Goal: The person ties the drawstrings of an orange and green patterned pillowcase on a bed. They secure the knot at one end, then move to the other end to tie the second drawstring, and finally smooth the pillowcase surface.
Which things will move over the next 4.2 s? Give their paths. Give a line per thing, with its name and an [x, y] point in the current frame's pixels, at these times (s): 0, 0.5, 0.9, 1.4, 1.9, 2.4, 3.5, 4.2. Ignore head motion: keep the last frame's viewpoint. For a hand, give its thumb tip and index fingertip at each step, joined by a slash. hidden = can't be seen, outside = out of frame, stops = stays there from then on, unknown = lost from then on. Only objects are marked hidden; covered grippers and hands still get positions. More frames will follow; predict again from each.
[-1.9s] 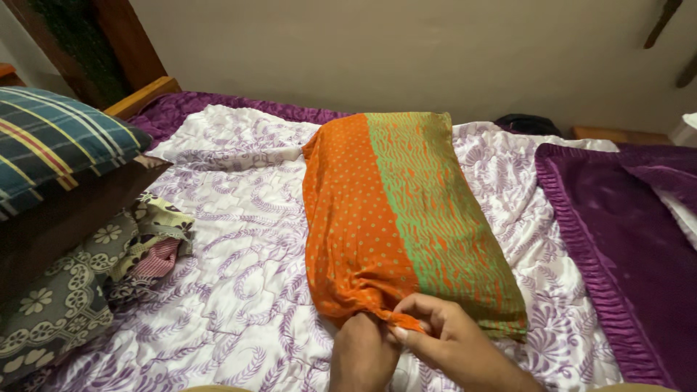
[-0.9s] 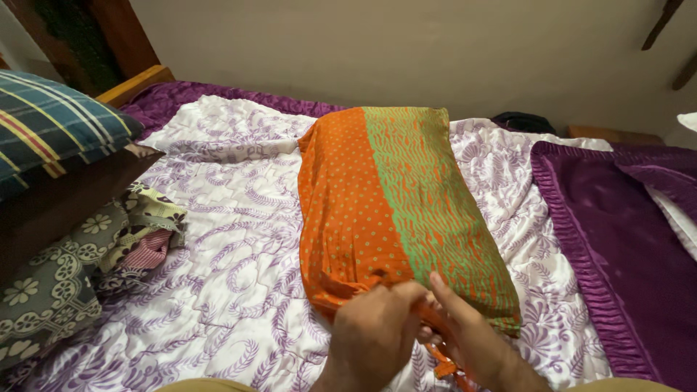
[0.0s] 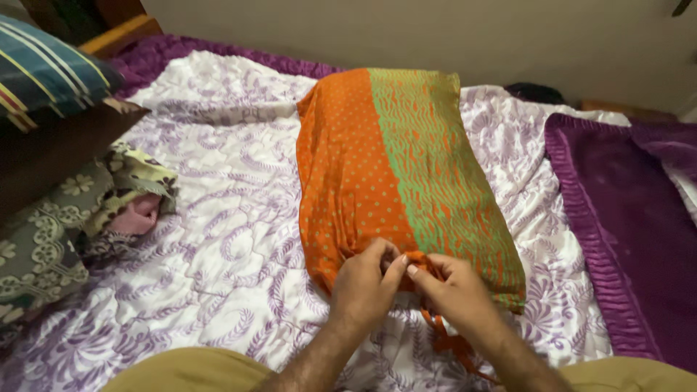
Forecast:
pillow in orange and green drawstring pillowcase: [396, 171] [398, 164] [402, 152] [397, 144] [396, 163] [404, 151] [402, 154] [404, 156]
left hand: [405, 258]/[394, 260] [398, 255]/[391, 252] [404, 253]/[402, 232] [402, 232]/[398, 229] [410, 255]/[409, 250] [422, 249]/[426, 250] [408, 240]/[410, 239] [417, 248]/[412, 249]
right hand: [410, 269]/[403, 273] [427, 272]/[427, 264] [430, 260]/[430, 250] [424, 235]/[415, 236] [434, 252]/[425, 225] [434, 251]/[434, 217] [420, 247]/[411, 227] [428, 244]/[421, 243]

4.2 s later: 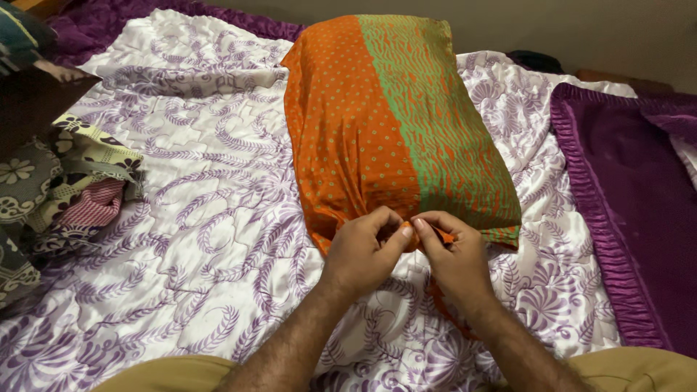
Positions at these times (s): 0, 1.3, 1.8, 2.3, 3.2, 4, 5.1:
left hand: [408, 230]/[402, 230] [395, 214]/[393, 214] [407, 226]/[408, 220] [398, 214]/[403, 215] [344, 180]/[350, 183] [411, 261]/[383, 255] [397, 230]/[398, 224]
right hand: [419, 224]/[412, 224] [439, 216]/[431, 214] [453, 208]/[448, 202] [426, 232]/[431, 240] [452, 206]/[446, 209] [460, 202]/[468, 184] [456, 212]/[450, 185]

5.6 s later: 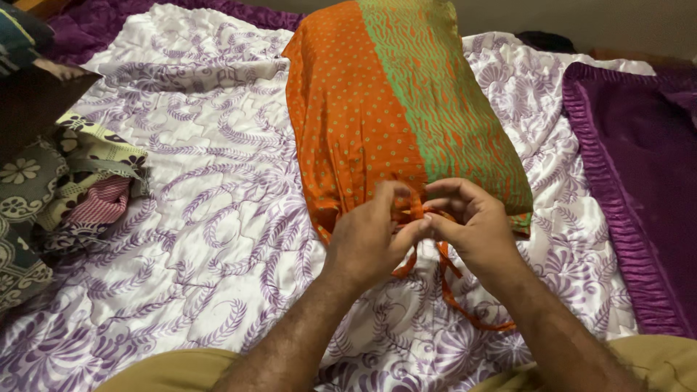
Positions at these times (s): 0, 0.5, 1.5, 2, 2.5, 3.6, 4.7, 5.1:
left hand: [431, 225]/[406, 195] [425, 220]/[414, 196] [394, 204]/[398, 186] [413, 210]/[418, 206] [405, 203]/[413, 202] [384, 213]/[374, 218] [357, 181]/[352, 196] [385, 179]/[375, 181]
right hand: [428, 215]/[429, 191] [432, 208]/[434, 183] [415, 213]/[407, 190] [425, 213]/[423, 184] [416, 216]/[419, 195] [551, 161]/[541, 152] [387, 258]/[400, 216] [390, 253]/[398, 213]

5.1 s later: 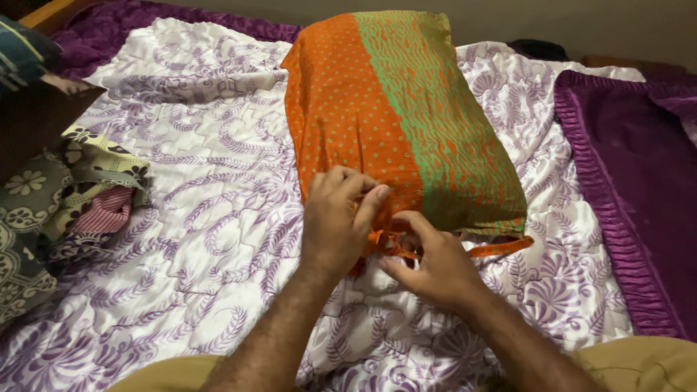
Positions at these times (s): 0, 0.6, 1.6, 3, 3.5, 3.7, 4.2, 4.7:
left hand: [379, 188]/[370, 190] [345, 201]/[355, 183] [352, 219]/[341, 218] [369, 217]/[359, 221] [392, 219]/[382, 238] [406, 211]/[400, 216] [386, 197]/[394, 202] [389, 197]/[397, 195]
right hand: [386, 261]/[394, 220] [399, 245]/[401, 240] [413, 227]/[417, 223] [419, 180]/[416, 202] [416, 190]/[409, 200] [418, 188]/[404, 197] [413, 196]/[402, 190] [402, 201]/[395, 192]

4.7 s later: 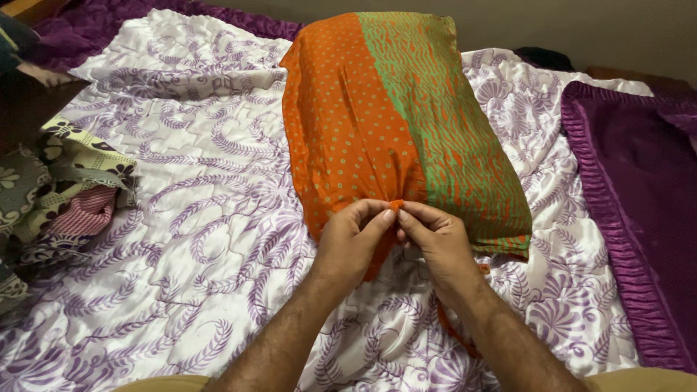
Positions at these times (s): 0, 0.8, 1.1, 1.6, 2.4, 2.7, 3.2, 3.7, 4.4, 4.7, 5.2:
left hand: [389, 213]/[397, 211] [394, 233]/[393, 222] [394, 238]/[394, 224] [391, 242]/[391, 231] [386, 229]/[382, 220] [385, 227]/[371, 224] [384, 227]/[373, 221] [402, 249]/[399, 238] [379, 226]/[369, 221] [376, 225]/[368, 223] [371, 222]/[365, 221]
right hand: [402, 217]/[395, 207] [406, 218]/[413, 202] [400, 223]/[408, 203] [407, 229]/[393, 198] [395, 232]/[403, 193] [391, 233]/[393, 221] [393, 230]/[395, 214] [413, 227]/[407, 211] [396, 242]/[389, 236] [387, 275]/[394, 253] [378, 281]/[390, 261]

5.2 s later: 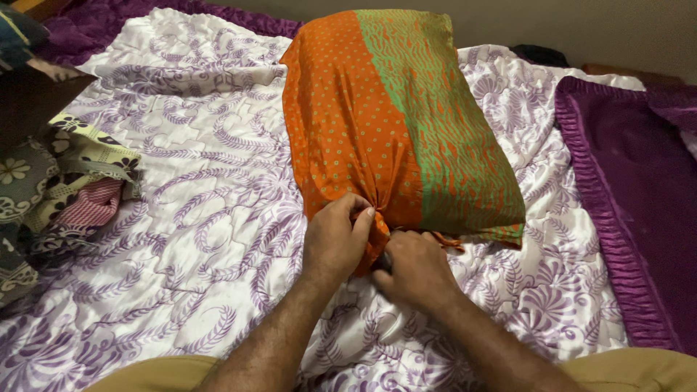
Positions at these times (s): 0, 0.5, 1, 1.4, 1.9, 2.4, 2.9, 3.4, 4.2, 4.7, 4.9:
left hand: [369, 210]/[363, 209] [364, 214]/[353, 217] [371, 222]/[361, 221] [355, 223]/[343, 227] [379, 223]/[369, 228] [381, 200]/[395, 203] [393, 208]/[403, 198] [375, 206]/[360, 168] [361, 218]/[366, 200] [388, 215]/[371, 218] [388, 215]/[374, 221]
right hand: [376, 267]/[388, 248] [450, 217]/[445, 222] [416, 227]/[397, 220] [382, 228]/[380, 228] [397, 203]/[390, 211] [401, 203]/[388, 186] [401, 208]/[386, 190] [400, 205]/[397, 189] [405, 210]/[391, 185] [410, 212]/[395, 190] [402, 214]/[387, 192]

